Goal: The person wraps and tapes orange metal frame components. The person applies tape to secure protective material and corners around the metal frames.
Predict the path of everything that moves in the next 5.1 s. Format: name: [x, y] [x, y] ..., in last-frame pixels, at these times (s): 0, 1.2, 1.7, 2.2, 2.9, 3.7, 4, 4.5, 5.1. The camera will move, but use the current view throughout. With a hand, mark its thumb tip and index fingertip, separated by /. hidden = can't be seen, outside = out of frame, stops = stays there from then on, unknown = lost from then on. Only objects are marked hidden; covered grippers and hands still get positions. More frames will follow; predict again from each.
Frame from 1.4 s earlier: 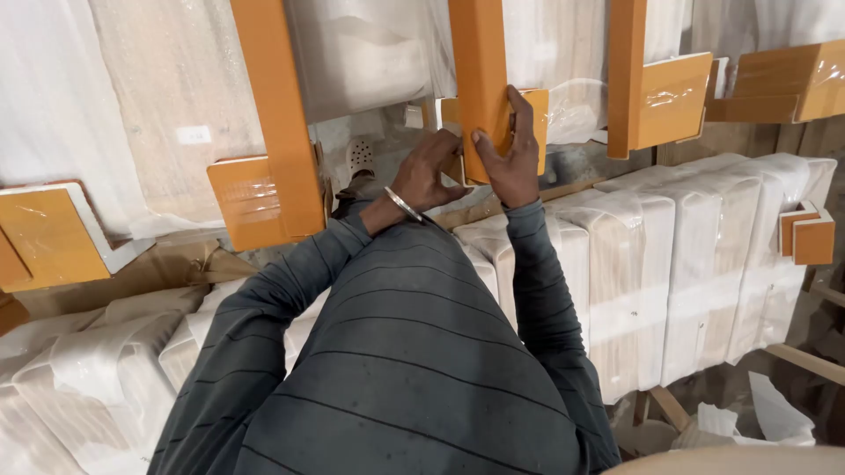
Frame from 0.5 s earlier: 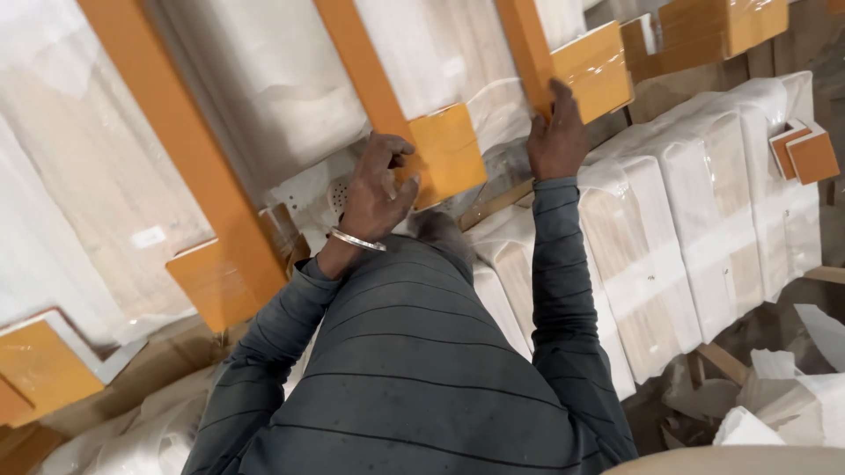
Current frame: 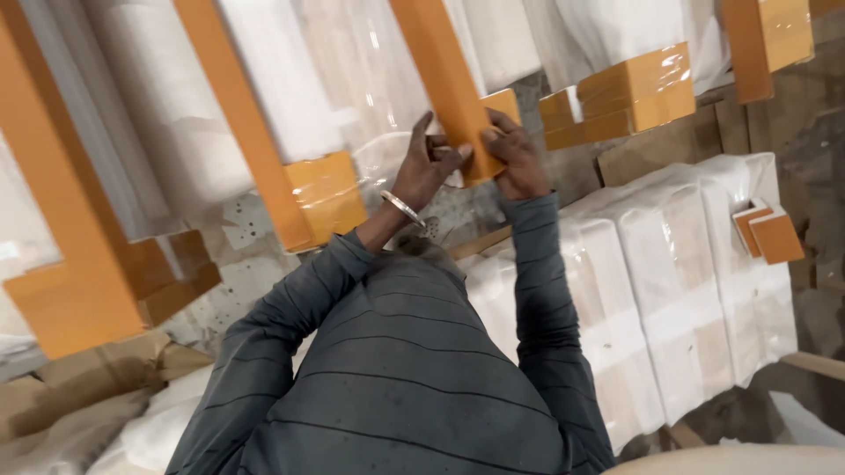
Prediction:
long orange edge protector: [442, 79] [497, 94] [496, 75] [486, 27] [500, 126] stops
long orange edge protector: [746, 46] [746, 46] [746, 46] [746, 46] [731, 3] [644, 47] [641, 59] [606, 43] [611, 38]
left hand: [468, 155]/[435, 116] [515, 122]/[468, 76] [521, 125]/[489, 75] [529, 124]/[516, 88] [612, 113]/[591, 81] [632, 146]/[611, 112] [635, 148]/[607, 105] [561, 126]/[549, 123] [509, 130]/[507, 129]
right hand: [485, 134]/[475, 114] [496, 178]/[516, 141] [502, 177]/[521, 141] [720, 65]/[740, 51] [748, 30]/[769, 10] [629, 91]/[646, 42] [600, 106]/[634, 49] [583, 136]/[579, 97] [662, 104]/[670, 61]

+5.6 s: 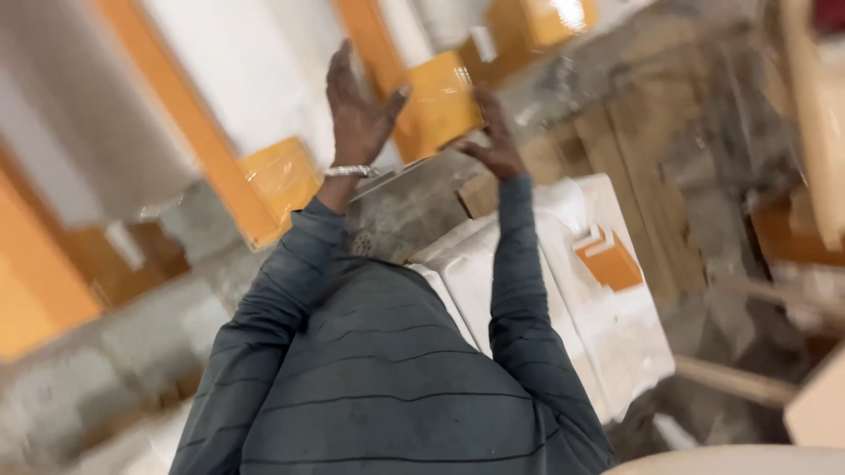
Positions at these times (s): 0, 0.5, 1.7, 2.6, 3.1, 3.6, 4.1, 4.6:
long orange edge protector: [374, 53] outside [413, 43] outside [424, 36] stops
left hand: [407, 90]/[345, 44] [448, 86]/[410, 22] [502, 93]/[487, 53] [514, 115]/[495, 78] [553, 96]/[522, 50] [519, 78]/[519, 46] [521, 55]/[519, 47] [520, 104]/[509, 72]
right hand: [456, 147]/[479, 89] [460, 148]/[475, 107] [461, 116]/[445, 108] [463, 97]/[460, 80] outside [555, 41]/outside [536, 46]/[547, 0] [523, 56]/[516, 14]

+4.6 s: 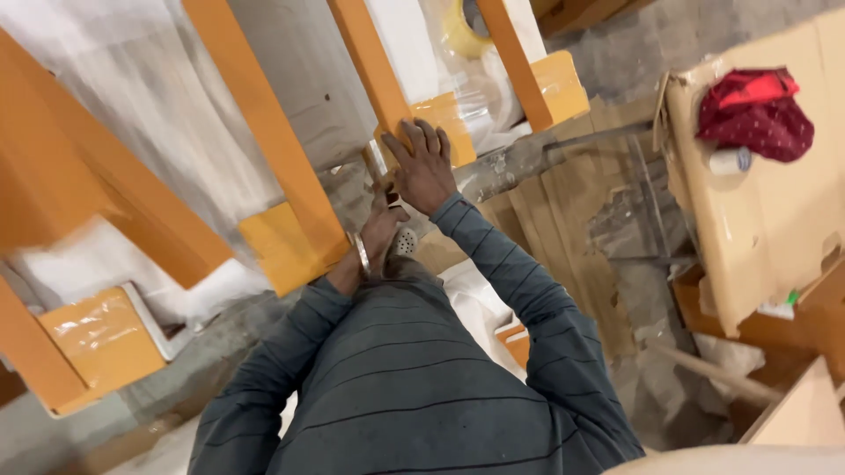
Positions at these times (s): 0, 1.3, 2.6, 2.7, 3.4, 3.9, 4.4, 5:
long orange edge protector: [370, 66] [389, 51] [456, 115] stops
long orange edge protector: [515, 63] [515, 63] [594, 35] [600, 32] [637, 7] outside stops
short orange edge protector: hidden hidden hidden hidden [485, 62] [477, 39] [547, 2] [661, 56]
left hand: [401, 216]/[393, 181] [370, 167]/[381, 154] [584, 84]/[584, 38] [583, 82]/[585, 38] [619, 74]/[594, 44] [466, 52]/[430, 27] [523, 95]/[482, 65] [597, 172]/[547, 142]
right hand: [399, 173]/[387, 136] [384, 179]/[380, 149] [560, 129]/[575, 95] [561, 127]/[575, 95] [571, 137]/[578, 104] [582, 116]/[582, 97] [636, 83]/[643, 65] [649, 80]/[597, 62]

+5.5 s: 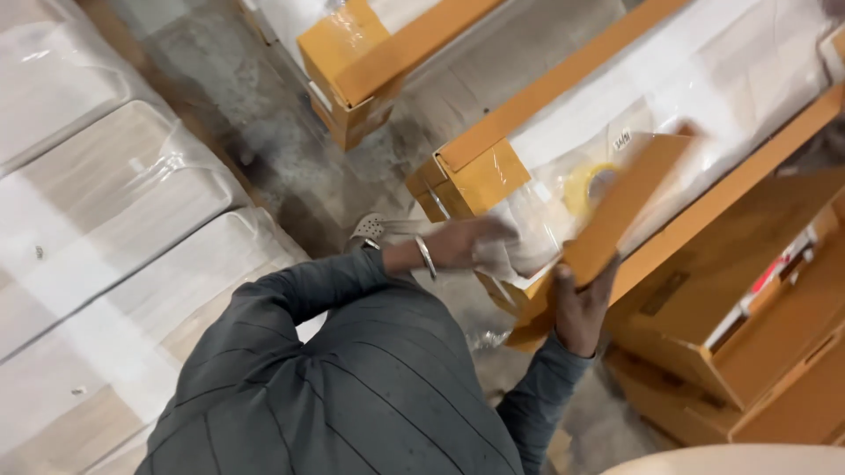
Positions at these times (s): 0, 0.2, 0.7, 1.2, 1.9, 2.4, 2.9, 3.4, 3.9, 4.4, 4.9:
long orange edge protector: [561, 79] [561, 79] [540, 90] [523, 112] [511, 110] [569, 90] [556, 92] [580, 79] [564, 91] [583, 177] [583, 177]
long orange edge protector: [733, 187] [733, 187] [733, 187] [733, 187] [619, 308] [638, 283] [679, 239] [707, 217] [732, 221] stops
short orange edge protector: [607, 231] [509, 253] [500, 267] [494, 251] [498, 294] [500, 272] [485, 263] [483, 268] [493, 263] [503, 265] [503, 265]
roll of clear yellowish tape: [593, 189] [593, 189] [593, 189] [593, 189] [593, 189] [593, 189] [593, 189] [593, 189] [593, 189] [594, 200] [560, 246]
left hand: [498, 271]/[517, 235] [472, 130]/[471, 113] [513, 133]/[531, 91] [547, 184]/[569, 149] [612, 310]/[630, 284] [531, 205]/[558, 146] [454, 202]/[459, 143] [452, 203]/[424, 173] [453, 205]/[426, 170] [539, 216]/[533, 154] [555, 255]/[548, 246]
right hand: [574, 260]/[606, 235] [497, 274]/[531, 236] [482, 271]/[510, 235] [532, 286]/[559, 286] [543, 328]/[566, 350] [581, 353]/[582, 339] [593, 353]/[572, 344] [562, 334]/[557, 365] [607, 267]/[623, 275] [578, 224]/[599, 215] [544, 270]/[562, 252]

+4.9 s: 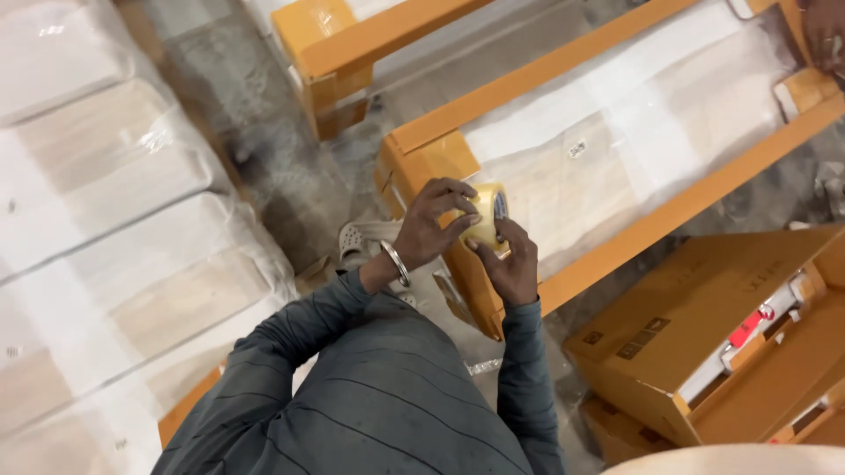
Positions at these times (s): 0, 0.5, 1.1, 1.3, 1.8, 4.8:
roll of clear yellowish tape: [486, 216] [459, 207] [421, 205] [414, 223] [422, 211] [539, 340]
left hand: [474, 219]/[469, 209] [439, 217]/[442, 195] [406, 192]/[401, 191] [419, 211]/[416, 207] [419, 231]/[433, 202] unknown
right hand: [471, 242]/[489, 226] [436, 239]/[456, 220] [405, 228]/[426, 209] [421, 220]/[436, 203] [433, 234]/[427, 234] [535, 330]/[540, 341]

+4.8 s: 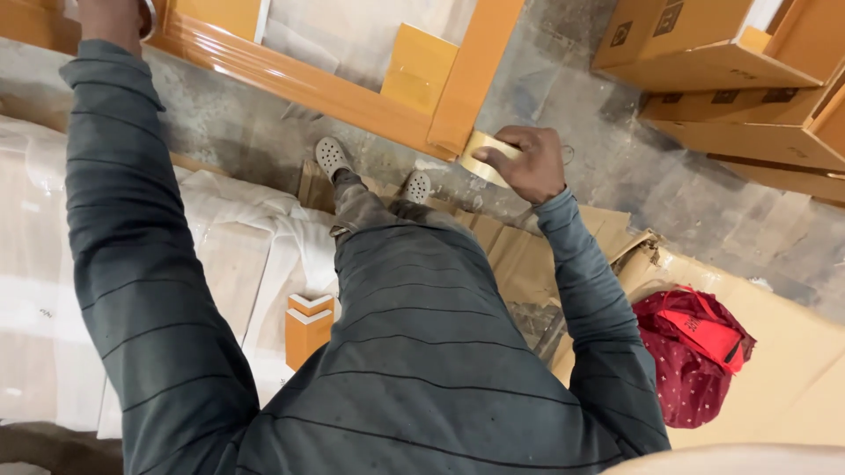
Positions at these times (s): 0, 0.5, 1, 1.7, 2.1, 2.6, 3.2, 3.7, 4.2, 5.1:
roll of clear yellowish tape: [490, 157] [479, 161] [484, 174] [490, 189] [452, 224] [263, 179] [228, 131] [508, 216] [542, 114] [542, 56]
right hand: [477, 152]/[495, 153] [475, 155]/[484, 155] [479, 161]/[481, 140] [483, 187]/[486, 181] [450, 217]/[448, 195] [275, 238]/[227, 213] [230, 191]/[194, 166] [472, 243]/[472, 230] [497, 156]/[496, 149] [545, 106]/[517, 101]

